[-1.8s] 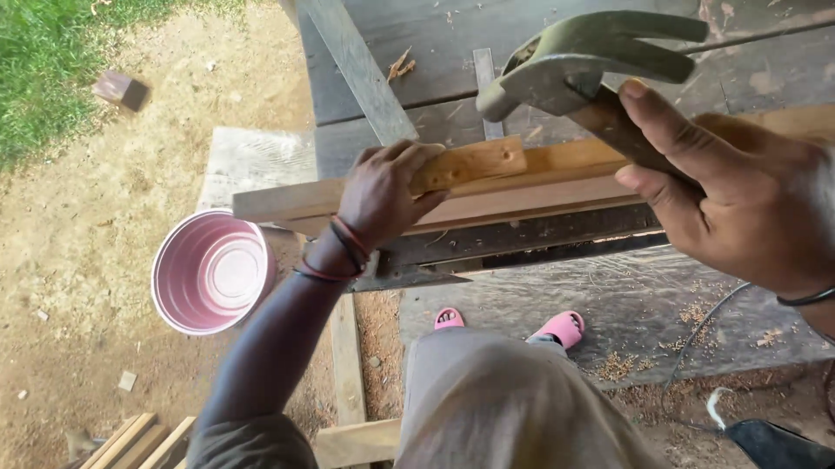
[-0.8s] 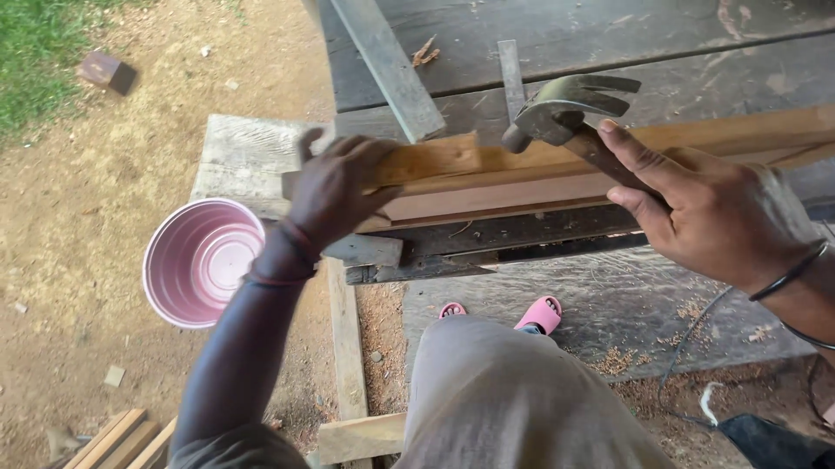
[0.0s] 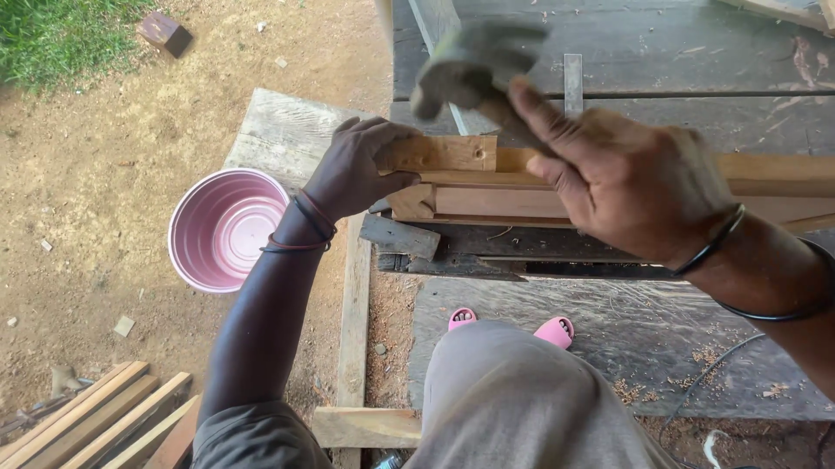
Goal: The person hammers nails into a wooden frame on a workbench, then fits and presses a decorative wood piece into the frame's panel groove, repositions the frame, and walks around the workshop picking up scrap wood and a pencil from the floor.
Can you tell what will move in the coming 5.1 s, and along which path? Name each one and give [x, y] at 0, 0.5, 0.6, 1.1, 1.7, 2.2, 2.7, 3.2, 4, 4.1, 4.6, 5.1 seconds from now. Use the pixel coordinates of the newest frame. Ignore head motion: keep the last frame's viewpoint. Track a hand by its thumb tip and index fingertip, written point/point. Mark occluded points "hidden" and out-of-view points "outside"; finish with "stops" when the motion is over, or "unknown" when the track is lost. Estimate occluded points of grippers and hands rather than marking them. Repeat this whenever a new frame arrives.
claw hammer with dark handle: [502, 111] [498, 117] [491, 148] [495, 150] [518, 148] outside outside outside outside outside outside [693, 146]
small wooden block with nail holes: [437, 154] [438, 151] [423, 150] [426, 155] [443, 152] [653, 152] outside outside outside outside [716, 155] [435, 156]
wooden door frame with pinkish panel: [652, 189] [672, 188] [673, 185] [676, 190] [701, 189] [676, 182] [589, 169] [647, 174] [661, 180] [649, 181] [670, 184] [667, 191]
left hand: [415, 179]/[415, 134] [418, 180]/[414, 135] [418, 180]/[416, 135] [421, 179]/[418, 136] [425, 174]/[422, 132] [617, 175]/[623, 130] [823, 179]/outside outside outside outside [678, 181]/[691, 136] [415, 183]/[415, 136]
right hand: [528, 171]/[522, 92] [521, 169]/[513, 97] [528, 190]/[491, 132] [531, 197]/[498, 130] [546, 190]/[525, 126] [819, 176]/outside outside outside outside outside outside [712, 206]/[720, 137]

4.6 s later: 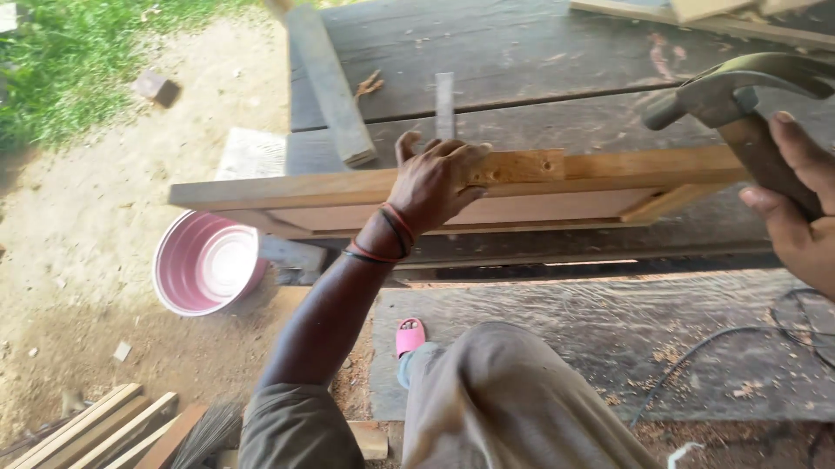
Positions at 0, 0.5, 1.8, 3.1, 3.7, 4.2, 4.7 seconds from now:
claw hammer with dark handle: [750, 141] [463, 163] [262, 163] [290, 180] [310, 165] [587, 172] outside
small wooden block with nail holes: [509, 167] [270, 190] [263, 192] [249, 186] [263, 176] [451, 161] [635, 156]
wooden door frame with pinkish panel: [476, 195] [451, 203] [406, 205] [421, 199] [468, 189] [468, 189] [435, 192]
left hand: [483, 193]/[483, 152] [258, 214]/[249, 175] [251, 213]/[243, 175] [251, 209]/[243, 174] [263, 199]/[250, 164] [429, 188]/[424, 146] [598, 181]/[601, 137]
right hand: [752, 185]/[775, 125] [489, 213]/[474, 154] [297, 204]/[259, 152] [324, 223]/[304, 180] [339, 210]/[316, 153] [587, 231]/[612, 158] outside

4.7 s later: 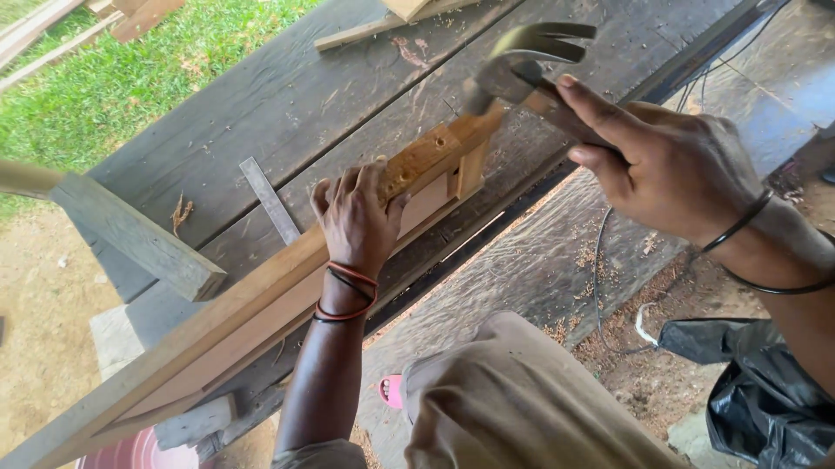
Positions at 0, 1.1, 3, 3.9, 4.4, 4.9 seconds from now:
claw hammer with dark handle: [548, 104] [480, 82] [370, 203] outside [137, 402] [430, 219]
small wooden block with nail holes: [417, 160] [420, 163] [186, 364] [135, 407] [141, 398] [185, 373]
wooden door frame with pinkish panel: [274, 300] [293, 290] [309, 315] [296, 318] [272, 332] [322, 275]
left hand: [406, 196]/[381, 162] [415, 198]/[388, 168] [193, 392]/[154, 368] [159, 419]/[77, 396] [142, 423]/[100, 397] [163, 395]/[135, 374]
right hand: [574, 157]/[565, 82] [512, 130]/[486, 79] [418, 216]/[397, 172] [205, 406]/[133, 398] [247, 366]/[211, 331] unknown

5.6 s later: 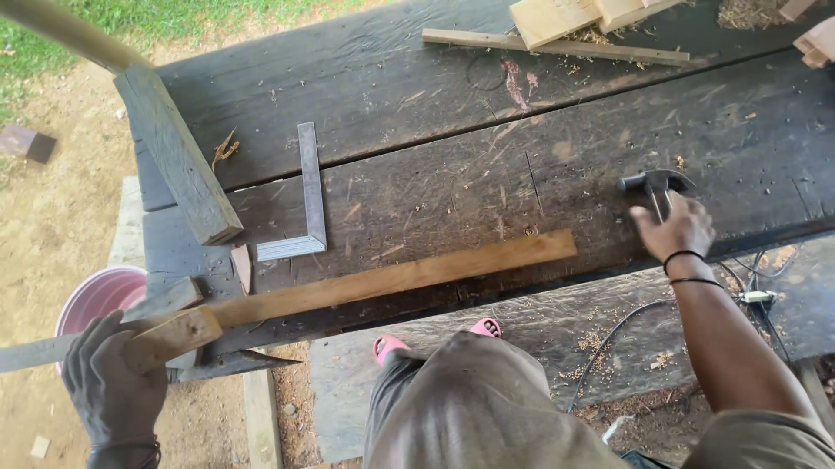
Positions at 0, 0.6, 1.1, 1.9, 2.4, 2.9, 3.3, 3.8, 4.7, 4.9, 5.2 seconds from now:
claw hammer with dark handle: [661, 208] [686, 231] [686, 231] [686, 231] [686, 231] [686, 231] [686, 231] [752, 212] [787, 205] stops
small wooden block with nail holes: [170, 339] [193, 300] [388, 165] [576, 187] hidden hidden hidden [259, 162] [265, 163] [294, 187] [302, 201]
wooden door frame with pinkish panel: [326, 294] [358, 277] [518, 206] [603, 165] [600, 181] [571, 198] [548, 213] [561, 162] [575, 184] [555, 213] [538, 230]
left hand: [152, 343]/[126, 338] [192, 305]/[164, 285] [381, 181]/[363, 141] [561, 166]/[531, 155] [347, 211]/[312, 219] [304, 223]/[293, 210] [271, 194]/[275, 181] [282, 133]/[280, 147] [317, 180]/[301, 183] [328, 212]/[312, 211] [325, 224]/[308, 225]
right hand: [626, 220]/[657, 197] [526, 256]/[527, 249] [738, 217]/[728, 224] [751, 139]/[744, 136] [683, 182]/[684, 177] [690, 199]/[703, 191] [660, 233]/[681, 221] [731, 236]/[741, 219] [739, 152]/[759, 158] [718, 179]/[749, 181] [704, 197]/[725, 204]

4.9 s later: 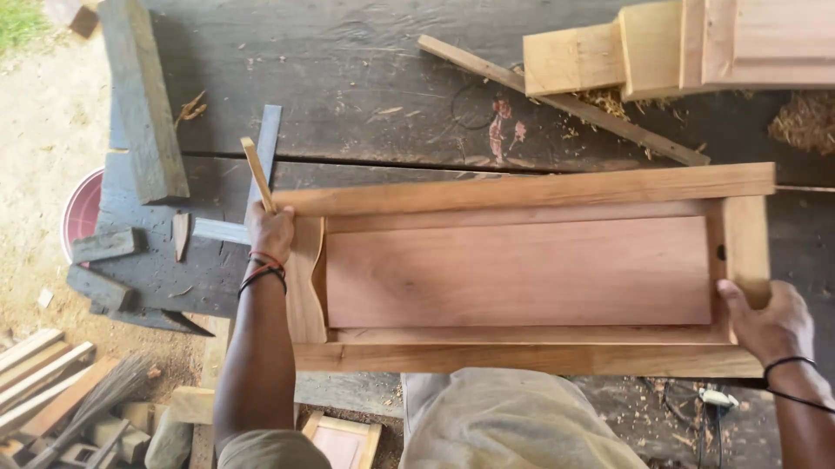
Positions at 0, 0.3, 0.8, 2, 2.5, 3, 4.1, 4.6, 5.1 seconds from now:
claw hammer with dark handle: [788, 351] [788, 351] [788, 351] [788, 351] [774, 323] [764, 302] [639, 434] [398, 460] [297, 399]
small wooden block with nail holes: [258, 177] [272, 186] [246, 182] [300, 180] [323, 163] [286, 233] [330, 169] [331, 169] [345, 177]
wooden door frame with pinkish panel: [519, 274] [497, 284] [459, 274] [519, 258] [533, 255] [505, 239] [534, 255] [469, 245] [456, 246]
left hand: [290, 208]/[275, 204] [291, 215]/[275, 210] [272, 207]/[250, 204] [324, 200]/[307, 197] [341, 184]/[308, 190] [306, 249]/[276, 254] [323, 214]/[307, 147] [327, 220]/[306, 168] [332, 215]/[323, 161]
right hand: [728, 286]/[767, 298] [697, 305]/[723, 317] [664, 297]/[697, 303] [690, 293]/[731, 294] [708, 288]/[732, 291] [750, 311]/[766, 296] [618, 420]/[632, 437] [403, 444]/[399, 446] [321, 377]/[317, 382]

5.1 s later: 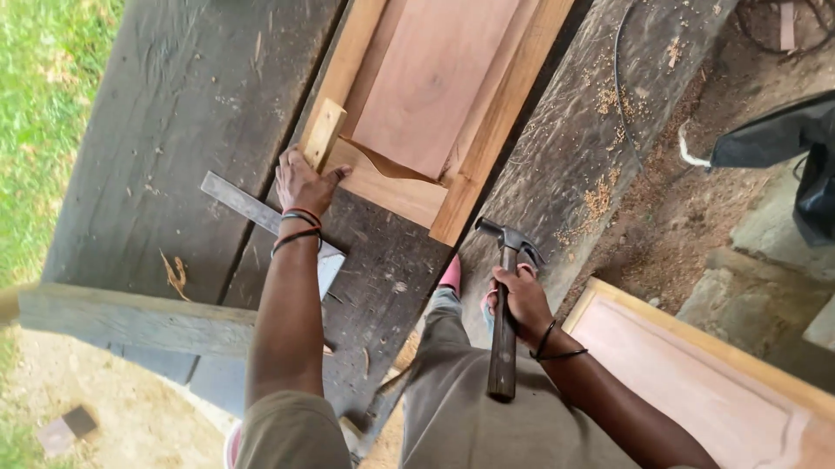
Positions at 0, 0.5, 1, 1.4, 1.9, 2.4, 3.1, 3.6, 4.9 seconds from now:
claw hammer with dark handle: [506, 280] [494, 277] [489, 285] [512, 290] [501, 282] [492, 290] [497, 283] [500, 279] [707, 215]
small wooden block with nail holes: [321, 135] [330, 131] [332, 130] [330, 129] [333, 127] [339, 135] [339, 135] [340, 130] [375, 232]
wooden door frame with pinkish panel: [441, 59] [437, 66] [441, 68] [436, 69] [439, 63] [446, 67] [451, 66] [450, 64] [494, 11]
left hand: [349, 170]/[296, 150] [355, 163]/[307, 152] [357, 161]/[308, 149] [356, 159]/[306, 147] [357, 161]/[308, 150] [358, 162]/[308, 147] [354, 167]/[309, 142] [356, 165]/[311, 143] [396, 240]/[371, 250]
right hand: [501, 265]/[503, 273] [482, 269]/[488, 272] [472, 278]/[481, 281] [498, 279]/[503, 278] [488, 280]/[492, 278] [480, 279]/[484, 283] [483, 279]/[488, 281] [488, 270]/[491, 274] [700, 205]/[691, 211]

